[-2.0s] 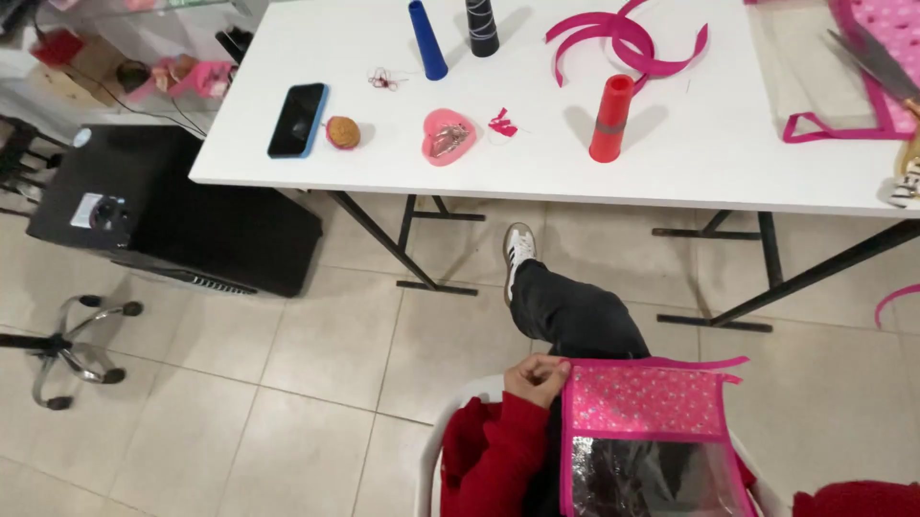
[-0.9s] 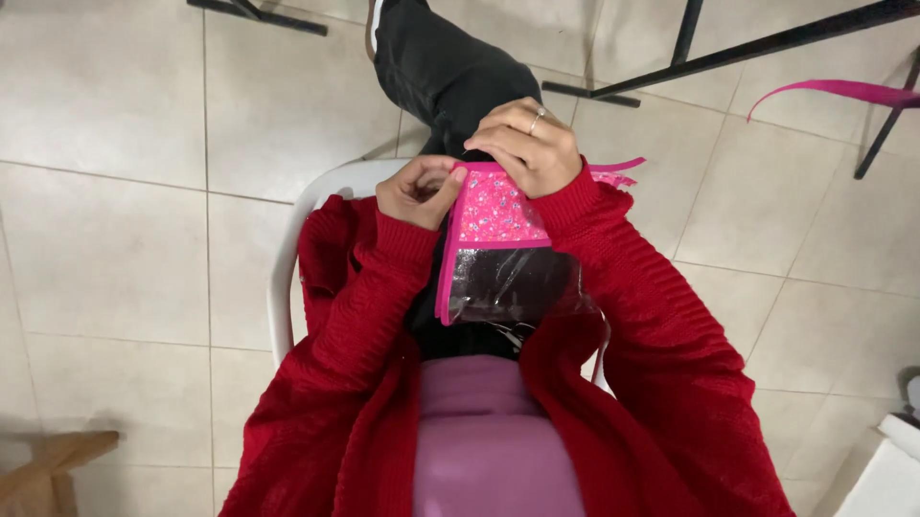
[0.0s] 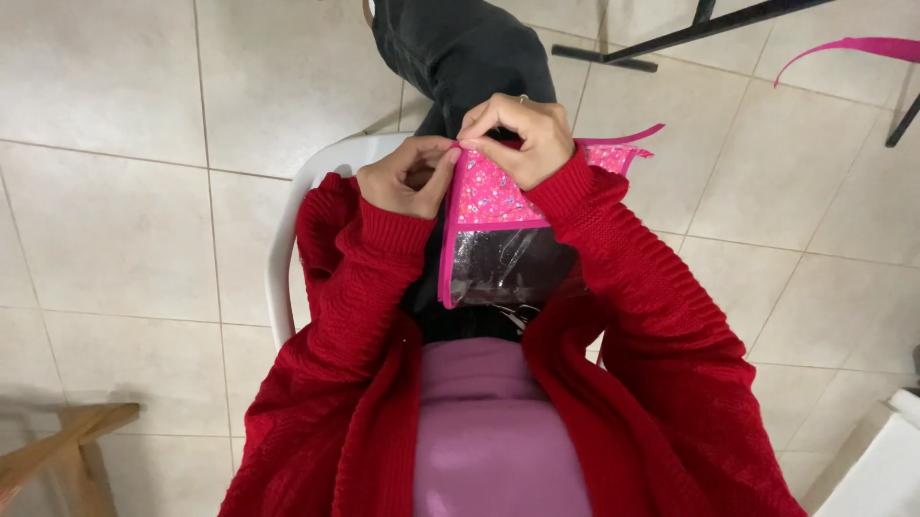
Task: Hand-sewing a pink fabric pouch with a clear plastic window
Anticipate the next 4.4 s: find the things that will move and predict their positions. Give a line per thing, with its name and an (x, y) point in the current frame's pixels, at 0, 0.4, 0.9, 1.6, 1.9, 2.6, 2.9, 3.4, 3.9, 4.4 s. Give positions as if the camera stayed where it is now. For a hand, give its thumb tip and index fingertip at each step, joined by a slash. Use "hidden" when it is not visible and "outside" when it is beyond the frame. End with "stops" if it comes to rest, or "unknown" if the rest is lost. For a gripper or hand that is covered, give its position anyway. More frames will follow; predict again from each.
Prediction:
left hand: (456, 152)/(453, 147) (449, 150)/(454, 149) (445, 147)/(449, 154) (450, 157)/(452, 161) (449, 160)/(453, 165) (449, 151)/(451, 157) (446, 151)/(449, 154) (437, 146)/(439, 146) (442, 150)/(443, 152) (445, 151)/(449, 153)
right hand: (460, 136)/(470, 141) (468, 117)/(461, 123) (464, 114)/(460, 127) (456, 133)/(458, 139) (457, 140)/(457, 144) (456, 134)/(457, 136) (451, 143)/(446, 146) (562, 417)/(541, 420) (545, 190)/(528, 192) (457, 116)/(460, 129)

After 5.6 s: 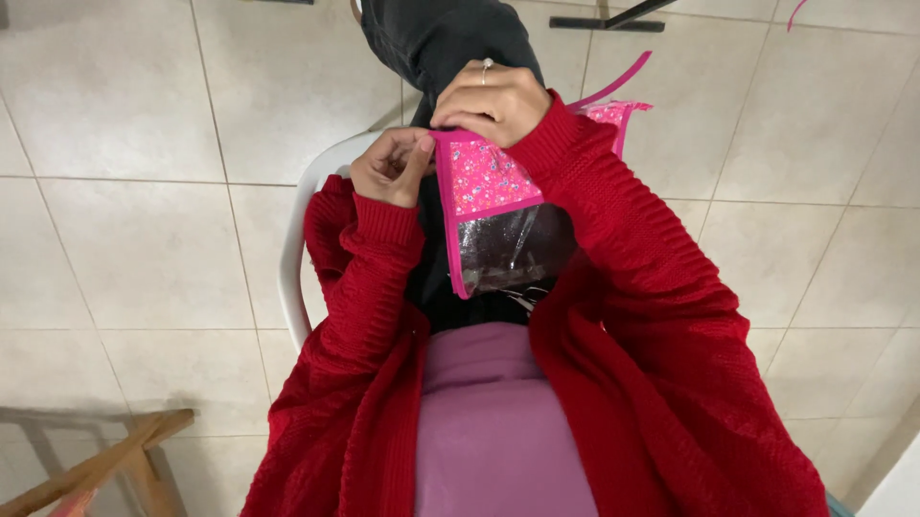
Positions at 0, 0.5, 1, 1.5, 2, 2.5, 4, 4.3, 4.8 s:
pink floral pouch with clear window: (520, 204) (530, 214) (525, 211) (531, 187) (527, 185) (520, 195) stops
right hand: (437, 110)/(432, 115) (450, 187)/(438, 181) (446, 165)/(437, 165) (522, 386)/(509, 391) (525, 231)/(522, 223) (432, 132)/(445, 131) (429, 123)/(436, 123) stops

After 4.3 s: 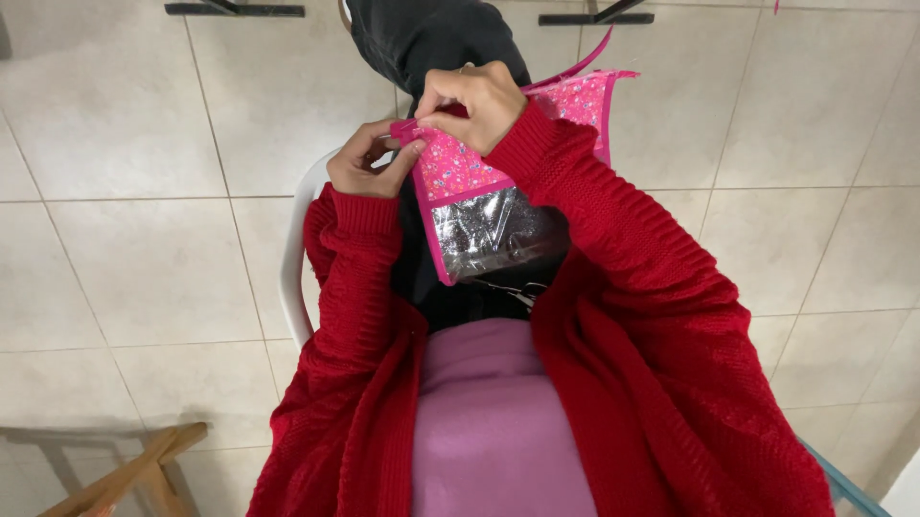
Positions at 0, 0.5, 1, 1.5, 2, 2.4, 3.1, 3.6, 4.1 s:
pink floral pouch with clear window: (509, 185) (510, 184) (511, 186) (512, 186) (521, 170) (527, 165) (531, 165) (535, 169) (519, 181)
sewing needle with thread: hidden hidden hidden hidden (428, 144) (424, 145) (434, 154) (441, 160) (431, 142)
left hand: (422, 141)/(409, 125) (412, 130)/(409, 126) (412, 141)/(405, 134) (411, 136)/(407, 129) (408, 130)/(407, 131) (412, 132)/(409, 134) (421, 142)/(417, 139) stops
right hand: (417, 121)/(424, 118) (417, 123)/(424, 120) (418, 126)/(425, 125) (416, 120)/(426, 124) (442, 148)/(438, 138) (433, 154)/(430, 146) (436, 148)/(432, 150) (449, 162)/(444, 160) (426, 121)/(434, 113)

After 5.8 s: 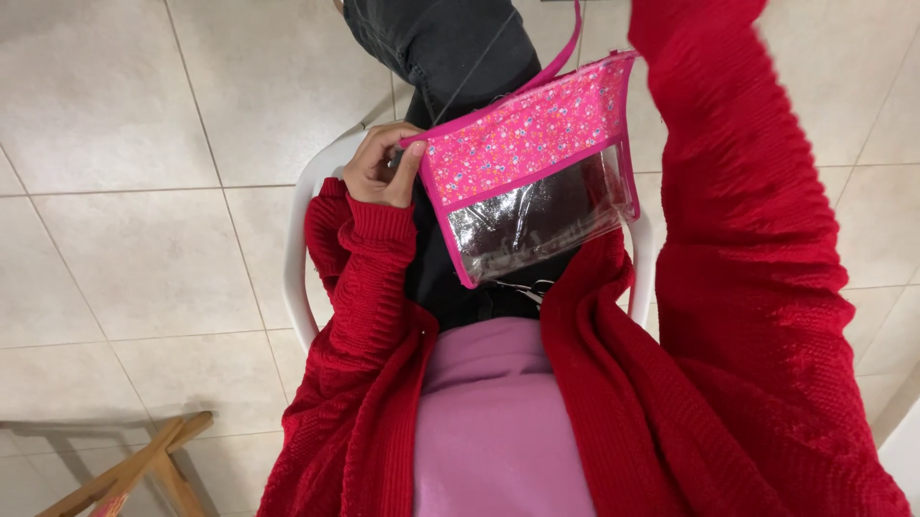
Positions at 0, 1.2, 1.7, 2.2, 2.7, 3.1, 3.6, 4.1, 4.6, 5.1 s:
pink floral pouch with clear window: (529, 175) (511, 204) (508, 205) (507, 205) (506, 209) (496, 213) (494, 197) (499, 201) (498, 197) (482, 185)
left hand: (424, 139)/(419, 134) (443, 151)/(429, 141) (441, 145)/(429, 139) (429, 140)/(425, 136) (440, 152)/(427, 128) (417, 208)/(420, 207) (425, 162)/(429, 159) (429, 171)/(432, 169) (418, 163)/(426, 166) (412, 163)/(426, 159)
right hand: (465, 12)/(465, 27) (466, 129)/(472, 126) (433, 130)/(444, 127) (446, 126)/(451, 132) (447, 132)/(454, 132) (459, 166)/(471, 181) (445, 149)/(466, 161) (450, 140)/(462, 163) (436, 124)/(423, 138) (443, 121)/(439, 136)

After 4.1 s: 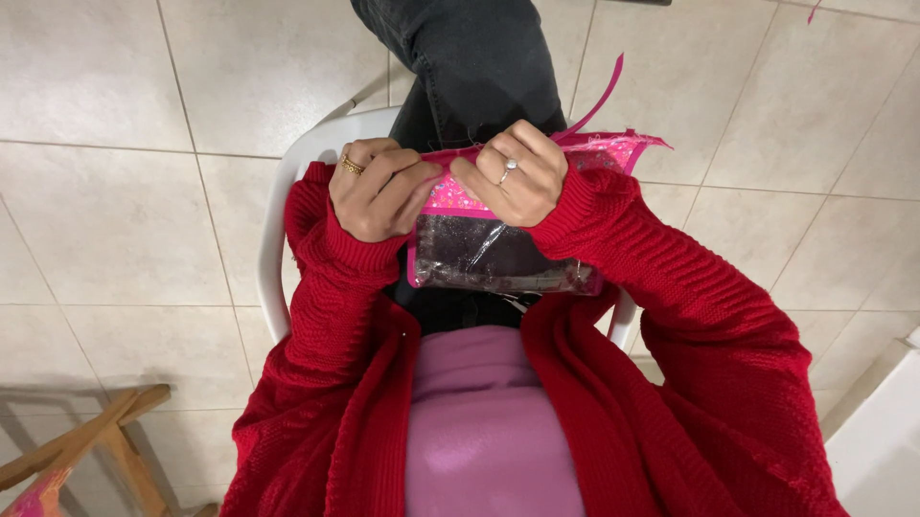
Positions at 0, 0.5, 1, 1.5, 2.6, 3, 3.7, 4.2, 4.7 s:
pink floral pouch with clear window: (506, 218) (504, 212) (488, 197) (488, 197) (503, 211) (508, 213) (518, 212) stops
left hand: (434, 179)/(436, 175) (422, 167)/(429, 170) (414, 165)/(429, 162) (424, 156)/(424, 157) (421, 154)/(425, 152) (424, 156)/(430, 155) (426, 155)/(427, 149) (434, 162)/(436, 154) (428, 155)/(437, 148)
right hand: (463, 151)/(471, 173) (444, 126)/(430, 141) (453, 124)/(446, 138) (449, 113)/(440, 134) (428, 126)/(431, 136) (436, 122)/(438, 142) (547, 329)/(537, 324) (553, 236)/(542, 234) (454, 148)/(469, 149)

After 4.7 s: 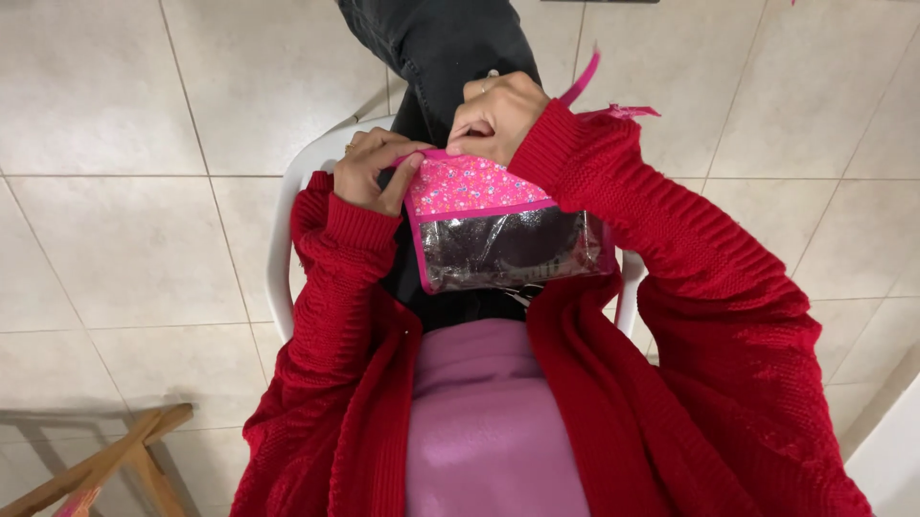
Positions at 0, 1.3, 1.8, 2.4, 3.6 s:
pink floral pouch with clear window: (509, 210) (520, 199) (529, 197) stops
left hand: (420, 154)/(428, 147) (435, 143)/(435, 142) (439, 146)/(438, 149) (437, 152)/(432, 153) (434, 157)/(438, 157)
right hand: (445, 147)/(460, 147) (480, 189)/(454, 188) (453, 180)/(445, 188) (455, 184)/(448, 193) (448, 179)/(451, 188)

